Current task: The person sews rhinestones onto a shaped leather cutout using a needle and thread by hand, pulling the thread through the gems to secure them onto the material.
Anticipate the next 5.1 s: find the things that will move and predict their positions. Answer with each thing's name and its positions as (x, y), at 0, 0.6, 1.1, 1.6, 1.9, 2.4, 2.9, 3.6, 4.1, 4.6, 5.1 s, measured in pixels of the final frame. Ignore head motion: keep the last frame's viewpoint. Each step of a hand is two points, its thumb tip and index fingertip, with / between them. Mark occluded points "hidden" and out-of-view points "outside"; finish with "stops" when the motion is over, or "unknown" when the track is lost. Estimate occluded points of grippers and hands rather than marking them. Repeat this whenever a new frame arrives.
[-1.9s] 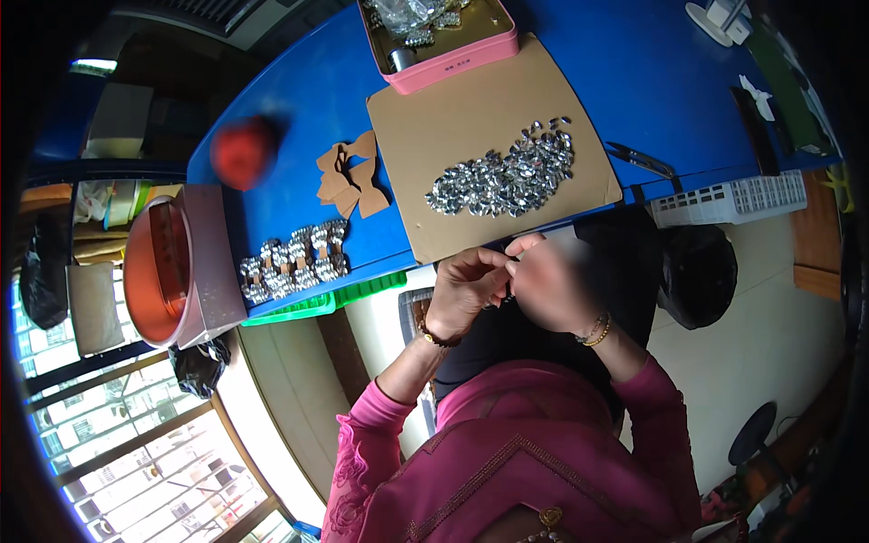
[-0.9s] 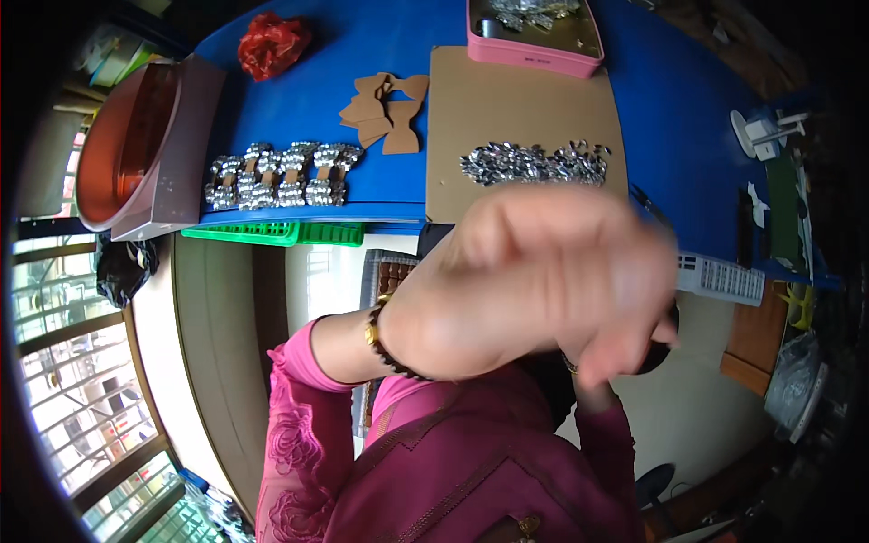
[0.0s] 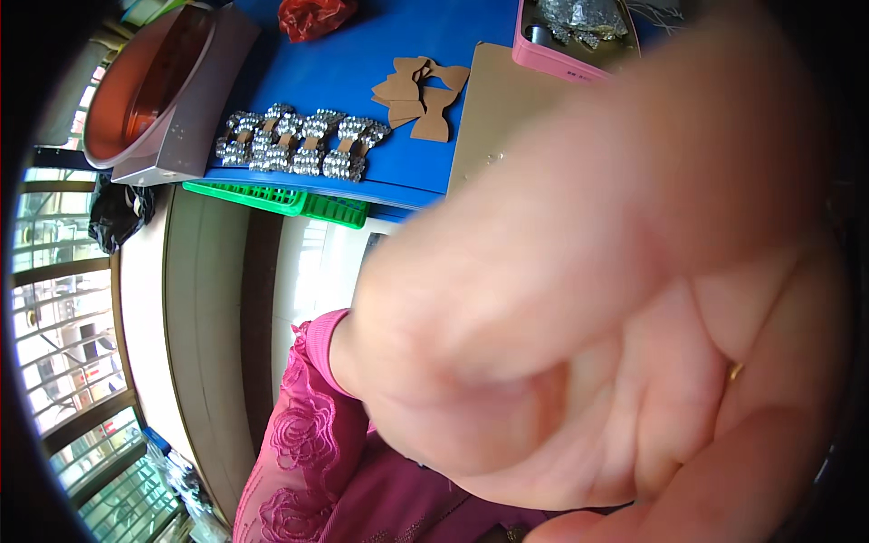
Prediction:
rhinestone-covered leather bow cutout: (493, 273) (457, 279) (448, 280) (439, 272) (452, 275) (457, 277) (460, 280) (462, 272) (462, 273) (480, 298) (490, 313)
sewing needle with thread: hidden hidden hidden hidden (478, 288) (478, 289) (476, 289) (476, 281) (475, 282) (506, 271) (544, 256)
left hand: (358, 103)/(501, 471) (237, 176)/(283, 472) (436, 294)/(448, 300) (453, 280)/(462, 281) (458, 289)/(467, 286) (458, 289)/(465, 285) (459, 292)/(464, 286) (455, 282)/(465, 288) (455, 283)/(465, 288) (461, 311)/(478, 289) (466, 322)/(479, 299)
right hand: (526, 299)/(524, 291) (476, 282)/(488, 278) (474, 293)/(470, 293) (488, 300)/(491, 297) (486, 297)/(486, 290) (485, 298)/(482, 289) (486, 298)/(484, 292) (487, 295)/(485, 285) (487, 295)/(484, 284) (489, 293)/(491, 285) (525, 267)/(530, 270)

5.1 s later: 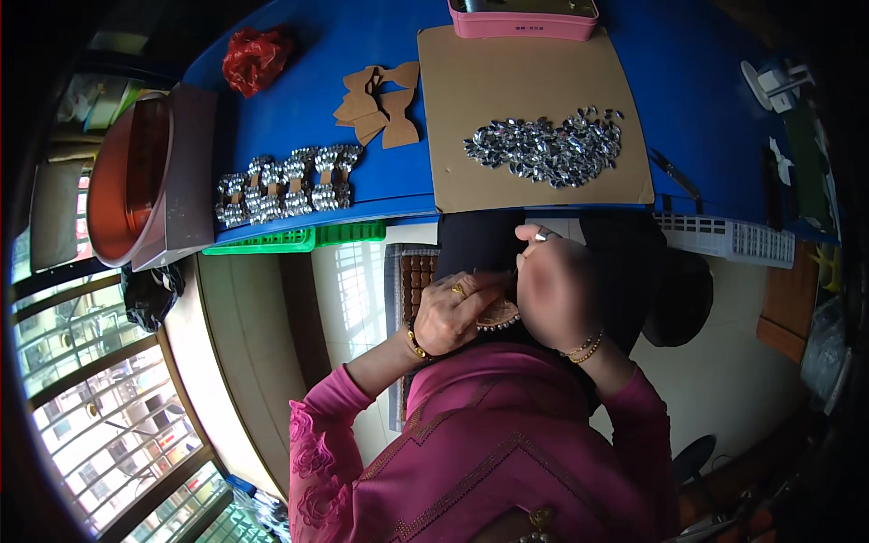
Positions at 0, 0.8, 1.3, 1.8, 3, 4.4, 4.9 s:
rhinestone-covered leather bow cutout: (498, 307) (477, 278) (503, 313) (499, 291) (501, 330) (517, 312) (514, 301)
sewing needle with thread: (543, 232) (623, 277) hidden hidden (522, 307) hidden hidden
left hand: (491, 313)/(495, 289) (476, 281)/(481, 282) (501, 327)/(510, 321) (507, 310)/(512, 299) (502, 329)/(506, 317) (509, 325)/(516, 319) (515, 317)/(520, 308)
right hand: (526, 249)/(532, 250) (637, 256)/(630, 262) (621, 267)/(618, 274) (569, 284)/(568, 286) (541, 320)/(537, 316) (536, 325)/(534, 326) (536, 319)/(533, 305)

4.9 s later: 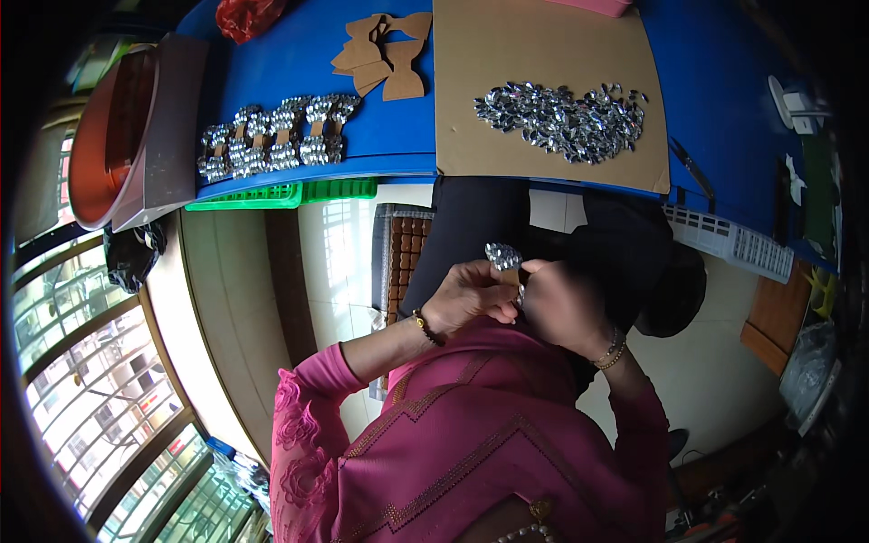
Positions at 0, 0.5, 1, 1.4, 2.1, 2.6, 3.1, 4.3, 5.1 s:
rhinestone-covered leather bow cutout: (511, 274) (504, 263) (487, 233) (502, 240) (500, 245) (488, 230) (517, 256) (512, 266) (522, 296)
sewing needle with thread: hidden hidden hidden (520, 255) (532, 261) (540, 265) (525, 289) hidden hidden
left hand: (511, 291)/(516, 283) (505, 269)/(510, 266) (487, 237)/(491, 240) (508, 255)/(507, 242) (508, 256)/(511, 246) (498, 249)/(492, 234) (511, 276)/(515, 264) (508, 272)/(515, 275) (509, 291)/(519, 285)
right hand: (533, 297)/(531, 282) (541, 290)/(541, 294) (555, 271)/(556, 271) (526, 265)/(529, 260) (522, 256)/(526, 248) (554, 275)/(549, 255) (524, 261)/(520, 260) (635, 218)/(629, 223) (547, 290)/(546, 285)

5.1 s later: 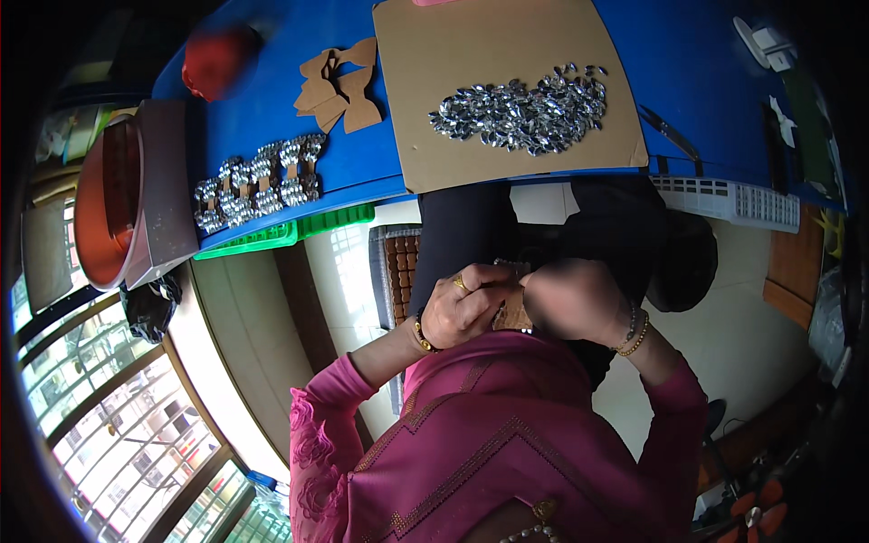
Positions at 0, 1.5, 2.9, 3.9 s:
rhinestone-covered leather bow cutout: (512, 299) (526, 294) (522, 271) (512, 253)
left hand: (499, 296)/(507, 289) (513, 308)/(516, 306) (518, 290)/(519, 283) (520, 276)/(515, 270)
right hand: (536, 289)/(533, 284) (535, 304)/(535, 309) (540, 291)/(526, 265) (543, 272)/(536, 240)

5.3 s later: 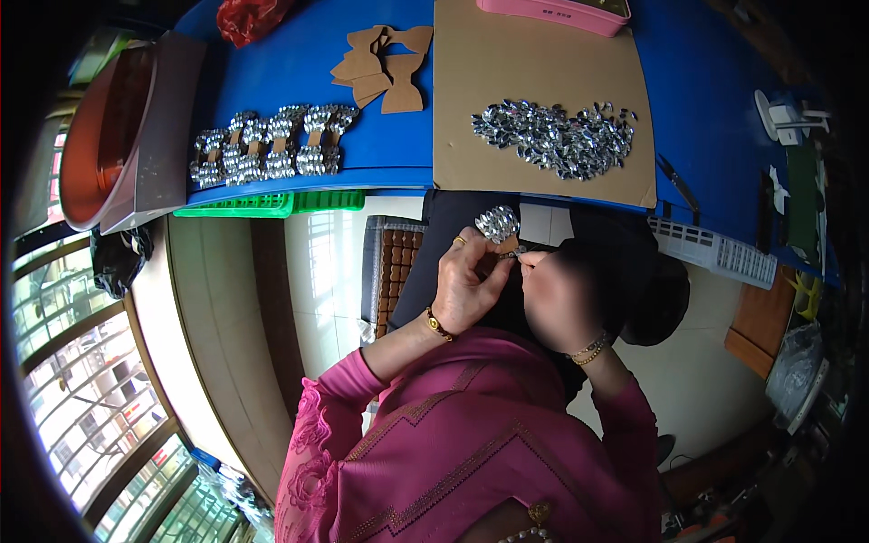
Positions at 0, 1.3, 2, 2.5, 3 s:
rhinestone-covered leather bow cutout: (505, 239) (527, 274) (530, 301) (521, 312) (518, 316)
sewing needle with thread: (519, 255) (538, 305) (532, 301) (527, 298) hidden
left hand: (509, 261)/(499, 254) (515, 296)/(522, 281) (504, 307)/(519, 302) stops
right hand: (527, 267)/(528, 261) (539, 250)/(533, 251) (556, 269)/(553, 269) (539, 308)/(540, 303) (538, 309)/(544, 309)

